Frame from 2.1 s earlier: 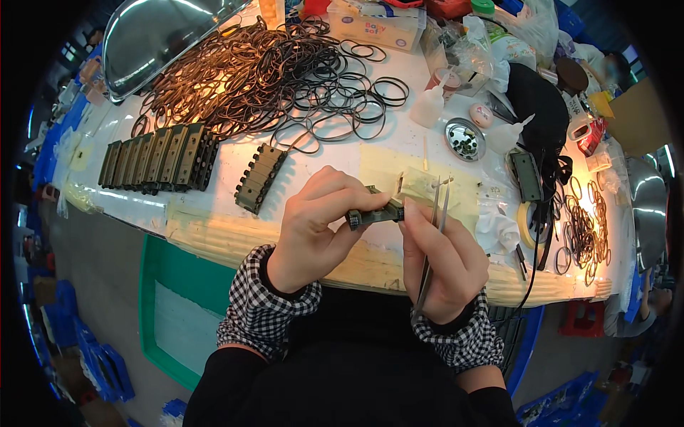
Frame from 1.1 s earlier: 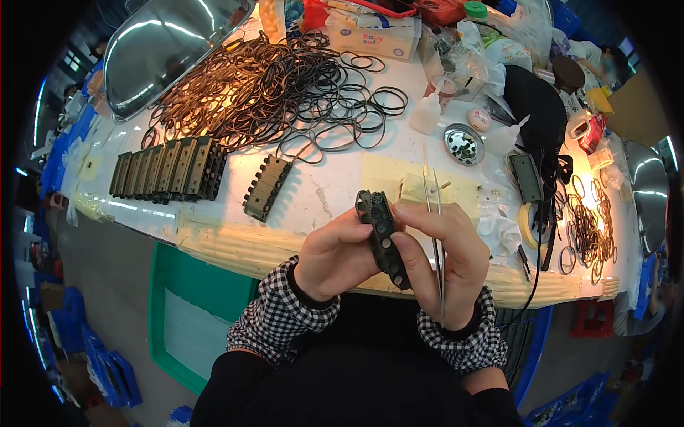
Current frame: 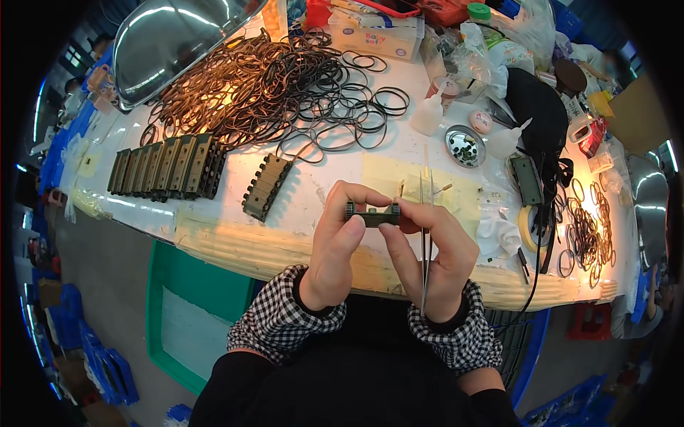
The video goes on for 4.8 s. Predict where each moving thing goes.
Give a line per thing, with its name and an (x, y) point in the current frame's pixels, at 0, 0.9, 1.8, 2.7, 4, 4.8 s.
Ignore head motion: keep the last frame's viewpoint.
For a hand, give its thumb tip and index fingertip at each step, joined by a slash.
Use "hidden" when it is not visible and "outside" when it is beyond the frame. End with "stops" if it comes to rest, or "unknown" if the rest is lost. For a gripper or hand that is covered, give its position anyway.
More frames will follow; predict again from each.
green toy tank chassis with tracks: (373, 213) (391, 223) (395, 224) (408, 216) (381, 258) (381, 226)
metal tweezers: (426, 241) (432, 232) (440, 221) (453, 208) (453, 252) (483, 222)
left hand: (357, 220)/(379, 202) (348, 197)/(393, 186) (366, 211)/(378, 192) (387, 248)/(391, 217) (283, 212)/(374, 246) (347, 210)/(392, 203)
right hand: (382, 230)/(400, 202) (388, 228)/(398, 208) (399, 206)/(400, 197) (417, 180)/(408, 176) (415, 268)/(441, 262) (451, 206)/(461, 206)

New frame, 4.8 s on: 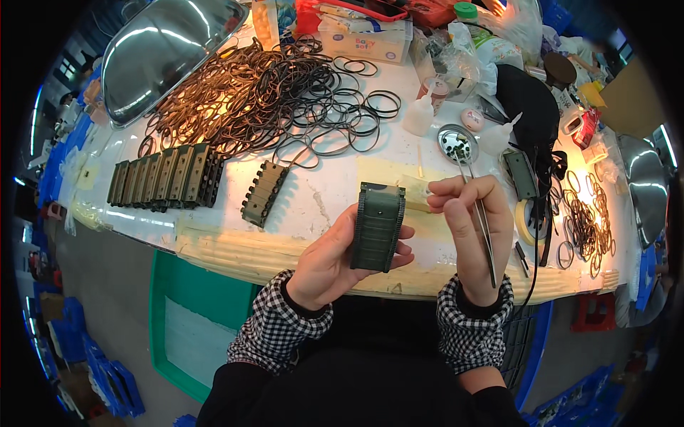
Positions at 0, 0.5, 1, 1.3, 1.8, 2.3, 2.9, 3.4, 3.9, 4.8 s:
green toy tank chassis with tracks: (377, 226) (364, 215) (348, 209) (302, 217) (126, 172) (127, 174) (117, 178) stops
olive toy tank chassis without tracks: (264, 193) (264, 193) (264, 193) (264, 193) (264, 193) (264, 193) (272, 182) (298, 113) (305, 84) (307, 135)
metal tweezers: (480, 219) (448, 234) (443, 240) (472, 235) (461, 230) (457, 232) (521, 273) (519, 266) (503, 260) (503, 260)
left hand: (343, 213)/(388, 204) (336, 201)/(377, 190) (325, 199)/(361, 180) (278, 211)/(302, 182) (133, 173)/(122, 170) (134, 167)/(123, 167) (289, 198)/(261, 155) (272, 110)/(307, 88) (303, 104)/(291, 86) (289, 114)/(288, 108)
right hand: (445, 203)/(455, 203) (406, 225)/(417, 226) (393, 237)/(397, 237) (412, 233)/(422, 225) (409, 229)/(418, 225) (404, 236)/(416, 229) (465, 284)/(485, 249) (564, 265)/(573, 244) (601, 229)/(601, 229) (593, 216)/(597, 215)

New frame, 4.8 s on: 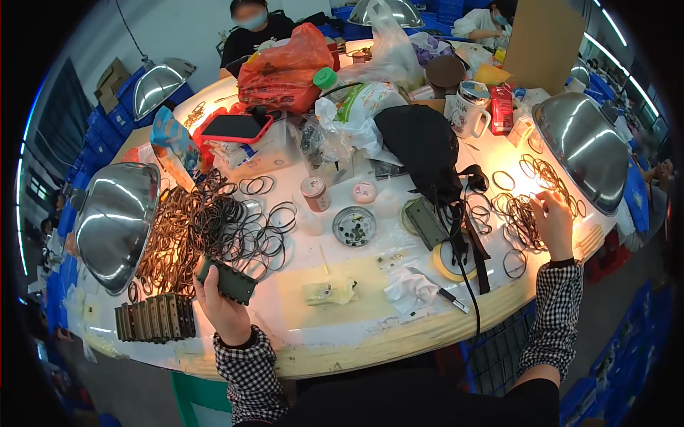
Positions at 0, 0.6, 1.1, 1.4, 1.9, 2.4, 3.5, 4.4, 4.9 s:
olive toy tank chassis without tracks: (227, 280) (239, 290) (269, 314) (270, 314) (254, 307) stops
metal tweezers: (449, 298) (454, 297) (432, 290) (432, 290) (432, 290) hidden hidden hidden hidden
toothpick jar with green lid: (327, 82) (327, 82) (328, 80) (331, 76) (265, 236) (266, 297) (274, 355) (225, 311) (253, 334)
left hand: (210, 268)/(208, 262) (221, 274)/(224, 259) (274, 309)/(264, 285) (275, 311)/(263, 283) (267, 306)/(228, 260) (276, 316)/(263, 284) (287, 376)/(281, 361) (218, 328)/(202, 277) (264, 355)/(239, 306)
right hand: (537, 205)/(541, 200) (440, 287)/(444, 277) (323, 88)/(333, 73) (327, 83)/(330, 65) (294, 229)/(267, 189) (283, 256)/(272, 274) (282, 332)/(271, 357) (276, 282)/(256, 316) (277, 294)/(261, 322)

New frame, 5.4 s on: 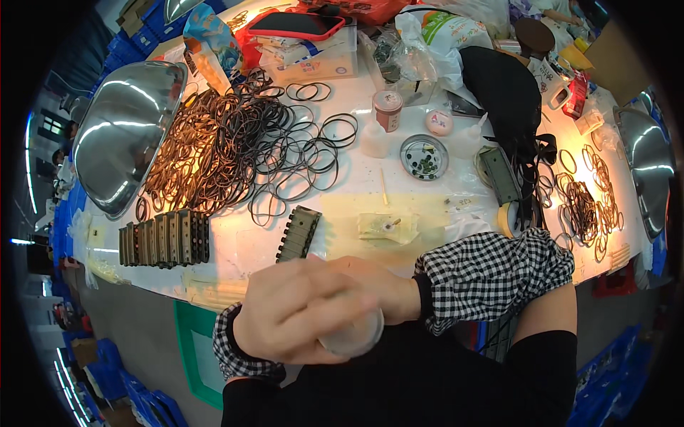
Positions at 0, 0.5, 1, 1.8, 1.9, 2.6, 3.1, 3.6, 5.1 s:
toothpick jar with green lid: (348, 323) (326, 313) (339, 335) (299, 314) (309, 310) (259, 236) (330, 313) (331, 299) (277, 267)
left hand: (350, 327)/(366, 296) (343, 320)/(348, 293) (346, 344)/(361, 333) (306, 337)/(269, 287) (320, 345)/(300, 320) (225, 245)/(237, 186) (341, 336)/(360, 341) (352, 315)/(355, 302) (280, 296)/(211, 250)
right hand: (316, 252)/(296, 297) (318, 251)/(303, 289) (316, 261)/(312, 302) (331, 245)/(301, 281) (330, 248)/(303, 283) (327, 229)/(301, 267) (330, 244)/(305, 274) (333, 231)/(312, 266) (321, 255)/(312, 252)

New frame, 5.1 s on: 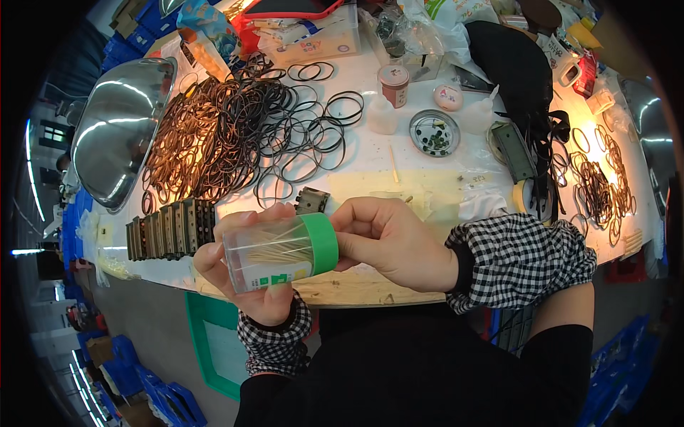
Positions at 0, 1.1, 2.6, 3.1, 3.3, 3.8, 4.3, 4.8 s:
toothpick jar with green lid: (281, 253) (316, 242) outside outside (382, 0) outside stops
left hand: (285, 284)/(210, 239) (308, 279)/(316, 211) outside outside outside (475, 2)/outside (472, 11)/(484, 7) (470, 22)/(480, 21)
right hand: (328, 238)/(319, 235) (341, 193)/(341, 184) outside outside (521, 13)/(522, 12) (524, 13)/(525, 11) outside outside

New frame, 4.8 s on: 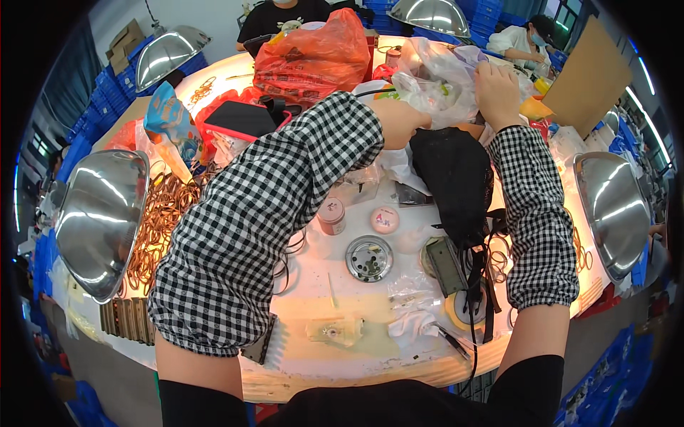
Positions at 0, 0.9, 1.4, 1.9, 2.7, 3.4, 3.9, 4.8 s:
left hand: (413, 132)/(424, 127) (362, 221)/(390, 181) (289, 383)/(310, 347) (282, 388)/(290, 358) (283, 380)/(281, 364) (278, 373)/(271, 361) (277, 371)/(270, 360) (274, 370)/(265, 362)
right hand: (477, 71)/(480, 69) (458, 81)/(457, 77) (470, 92)/(470, 89) (466, 89)/(465, 88) (470, 84)/(471, 80) (460, 89)/(462, 88) (467, 80)/(472, 79) (476, 80)/(478, 88)

